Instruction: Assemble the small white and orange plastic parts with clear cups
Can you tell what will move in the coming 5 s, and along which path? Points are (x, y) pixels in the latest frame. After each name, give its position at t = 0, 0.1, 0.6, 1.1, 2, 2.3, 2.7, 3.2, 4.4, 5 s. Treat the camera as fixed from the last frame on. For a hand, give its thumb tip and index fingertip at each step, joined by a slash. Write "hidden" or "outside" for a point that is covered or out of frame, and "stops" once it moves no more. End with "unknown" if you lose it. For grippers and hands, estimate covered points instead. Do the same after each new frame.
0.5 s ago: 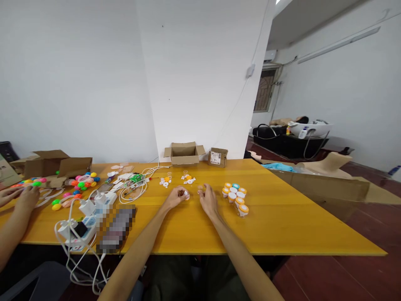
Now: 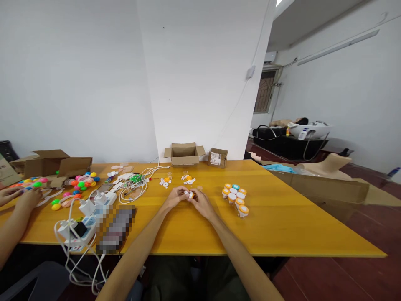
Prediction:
round white plastic cap: (190, 196) (190, 196) (191, 196) (190, 197) (192, 196) (191, 196) (189, 197) (185, 202) (181, 204) (187, 202)
left hand: (191, 196)/(189, 194) (191, 195)/(189, 194) (192, 194)/(189, 197) (191, 193)/(188, 197) (192, 194)/(191, 197) (191, 194)/(191, 197) (186, 188)/(185, 188) stops
right hand: (187, 199)/(186, 194) (188, 199)/(186, 195) (189, 200)/(186, 197) (190, 200)/(186, 198) (189, 199)/(186, 196) (188, 199)/(186, 196) (186, 201)/(185, 196) (184, 207)/(182, 203) (180, 209)/(179, 206) (186, 206)/(185, 202)

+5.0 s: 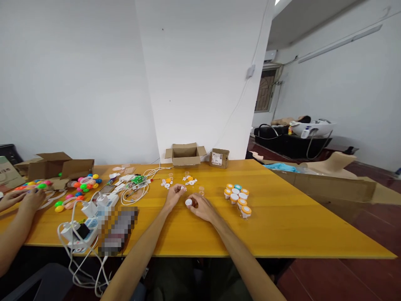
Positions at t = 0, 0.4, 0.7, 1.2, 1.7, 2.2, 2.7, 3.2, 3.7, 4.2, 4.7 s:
small white plastic parts: (183, 189) (183, 188) (183, 188) (182, 188) (183, 189) (184, 189) (190, 194) stops
left hand: (187, 189)/(184, 189) (186, 188)/(184, 188) (186, 188)/(184, 188) (187, 189)/(184, 188) (187, 189)/(185, 188) (188, 189)/(187, 188) (194, 196)/(192, 193) (193, 196)/(193, 193) (194, 197)/(193, 194) (195, 199)/(193, 198) (193, 196)/(192, 194)
right hand: (188, 206)/(186, 203) (187, 206)/(185, 203) (187, 207)/(184, 202) (186, 207)/(184, 202) (185, 208)/(184, 201) (184, 204)/(184, 198) (190, 194)/(188, 195) (190, 192)/(192, 200) (192, 190)/(193, 201) (196, 189)/(195, 196) (193, 192)/(192, 194)

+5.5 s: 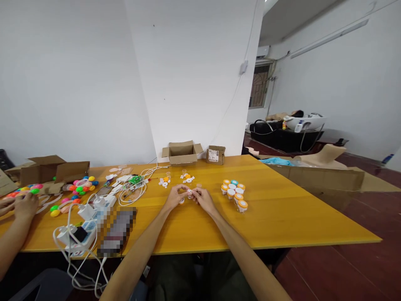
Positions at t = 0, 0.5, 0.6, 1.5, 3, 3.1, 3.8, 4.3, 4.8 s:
small white plastic parts: (190, 194) (190, 194) (190, 194) (190, 193) (186, 206) (187, 205) hidden hidden hidden
left hand: (191, 193)/(189, 192) (191, 193)/(189, 192) (192, 194)/(189, 192) (192, 193)/(191, 191) (186, 187)/(186, 188) (185, 186)/(186, 188) (191, 189)/(192, 188) (198, 184)/(202, 183) (182, 189)/(184, 191)
right hand: (188, 191)/(189, 196) (189, 189)/(191, 196) (190, 189)/(191, 196) (190, 188)/(189, 194) (186, 203)/(184, 196) (186, 204)/(183, 199) (200, 197)/(195, 196) (194, 193)/(199, 184) (199, 187)/(198, 184)

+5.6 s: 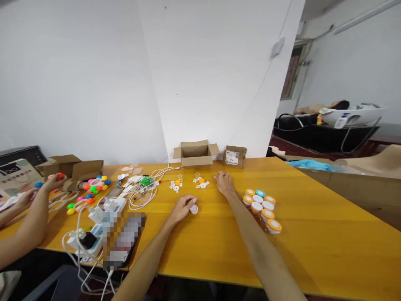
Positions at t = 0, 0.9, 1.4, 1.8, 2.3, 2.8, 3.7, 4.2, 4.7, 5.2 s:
round white plastic cap: (194, 209) (194, 209) (193, 208) (195, 207) (198, 206) (198, 205) (206, 200) (210, 202) (222, 191) (225, 190)
left hand: (196, 199)/(197, 203) (195, 197)/(197, 202) (197, 220)/(198, 203) (198, 216)/(199, 206) (199, 213)/(201, 204) (203, 211)/(201, 203) (203, 212)/(202, 201) (203, 207)/(202, 205) (204, 207)/(202, 209) (205, 208)/(201, 211)
right hand: (215, 177)/(216, 175) (215, 173)/(219, 168) (218, 171)/(223, 168) (228, 169)/(226, 168) (228, 171)/(224, 172) (200, 205)/(197, 206) (207, 200)/(203, 203) (212, 203)/(207, 206) (220, 197)/(215, 193) (204, 208)/(204, 207)

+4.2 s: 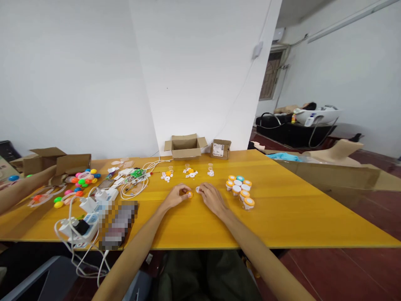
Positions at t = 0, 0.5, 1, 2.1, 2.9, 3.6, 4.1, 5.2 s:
round white plastic cap: (198, 190) (209, 180) (212, 178) stops
right hand: (200, 191)/(195, 194) (208, 186)/(203, 183) (193, 196)/(193, 195) (190, 196)/(191, 198) (192, 197)/(191, 198) (194, 195)/(193, 197) (206, 190)/(203, 192) (191, 197)/(190, 199)

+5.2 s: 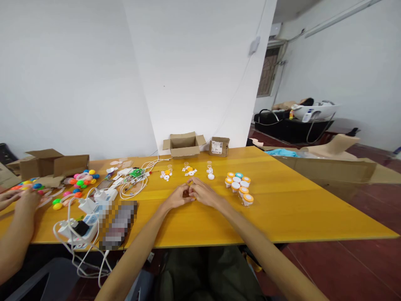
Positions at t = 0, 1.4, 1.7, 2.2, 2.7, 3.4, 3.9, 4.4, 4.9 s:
round orange plastic part: (190, 194) (190, 192) (192, 193) (187, 186) (189, 191) stops
left hand: (196, 199)/(191, 197) (194, 196)/(192, 194) (195, 196)/(193, 193) (189, 188)/(188, 186) (193, 195)/(195, 189) (193, 191)/(192, 191) (187, 188)/(189, 187) (186, 189)/(190, 189) (190, 190)/(194, 190)
right hand: (190, 195)/(189, 197) (194, 194)/(190, 196) (194, 191)/(191, 193) (192, 195)/(190, 194) (192, 190)/(190, 193) (195, 189)/(193, 192) (198, 192)/(194, 195) (203, 187)/(198, 187) (204, 189)/(198, 190)

